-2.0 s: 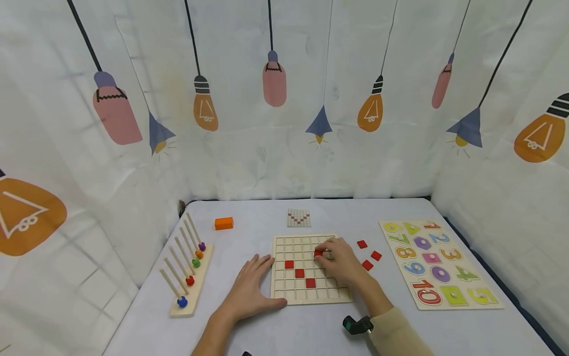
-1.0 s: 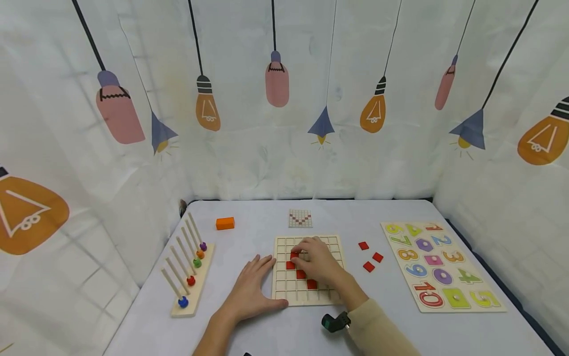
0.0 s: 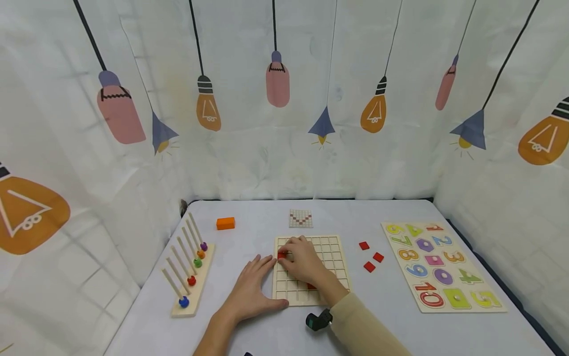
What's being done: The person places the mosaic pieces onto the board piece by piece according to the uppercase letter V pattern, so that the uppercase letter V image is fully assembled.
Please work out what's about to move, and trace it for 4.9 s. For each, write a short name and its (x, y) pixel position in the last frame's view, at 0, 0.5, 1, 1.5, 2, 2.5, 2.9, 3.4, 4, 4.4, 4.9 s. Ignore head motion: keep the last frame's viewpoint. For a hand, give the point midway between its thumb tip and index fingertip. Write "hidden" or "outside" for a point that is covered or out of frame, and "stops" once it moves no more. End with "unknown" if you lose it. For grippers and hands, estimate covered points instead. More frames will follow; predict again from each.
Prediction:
right hand: (269, 259) (269, 259) (272, 260) (290, 262) (307, 263) (331, 264) (350, 264) (360, 265) stops

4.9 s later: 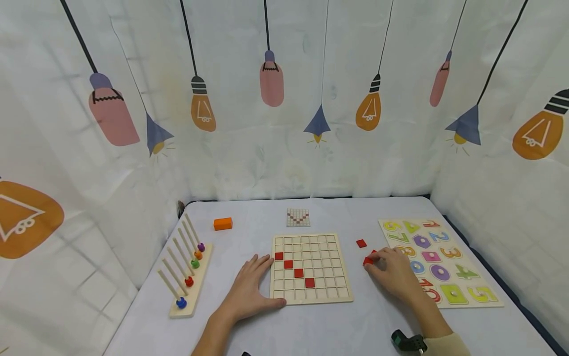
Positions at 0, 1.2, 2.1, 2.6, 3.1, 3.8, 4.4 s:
red square mosaic tile: (368, 260) (338, 263) (320, 268) (318, 271) stops
right hand: (360, 265) (329, 268) (310, 274) (308, 275) (308, 276) (319, 268) (332, 264)

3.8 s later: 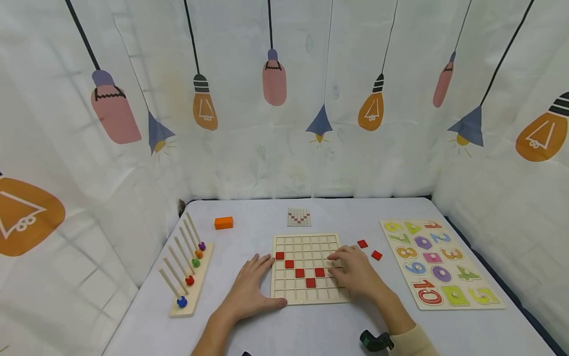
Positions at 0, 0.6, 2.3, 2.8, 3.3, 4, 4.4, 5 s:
red square mosaic tile: (377, 255) (377, 255) (376, 255) (377, 254) (377, 254) (369, 253) (361, 253) (342, 256)
right hand: (320, 268) (333, 264) (364, 255) (369, 256) (369, 258) (361, 255) (353, 256) (333, 261)

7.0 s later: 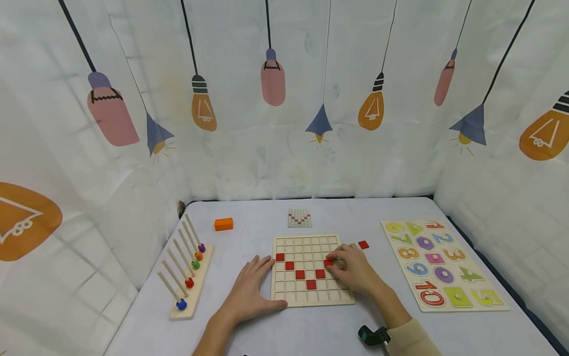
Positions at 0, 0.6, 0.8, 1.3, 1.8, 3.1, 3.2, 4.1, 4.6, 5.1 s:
red square mosaic tile: (364, 244) (364, 244) (364, 244) (364, 244) (363, 245) (364, 245) (363, 245) (354, 246) (343, 250) (336, 253)
right hand: (318, 266) (328, 258) (335, 254) (348, 247) (353, 246) (353, 250) (353, 250) (343, 251) (333, 255) (325, 257)

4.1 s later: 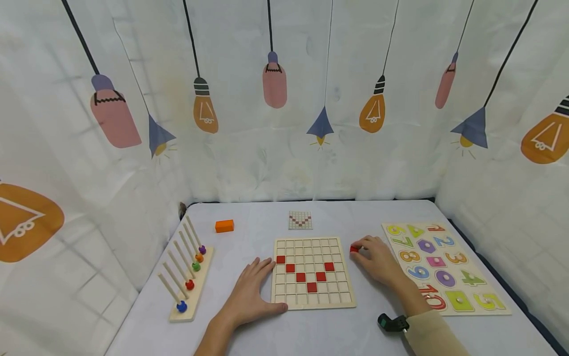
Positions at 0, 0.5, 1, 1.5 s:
red square mosaic tile: (355, 248) (344, 252) (337, 255) (336, 256)
right hand: (343, 254) (334, 257) (326, 260) (326, 260)

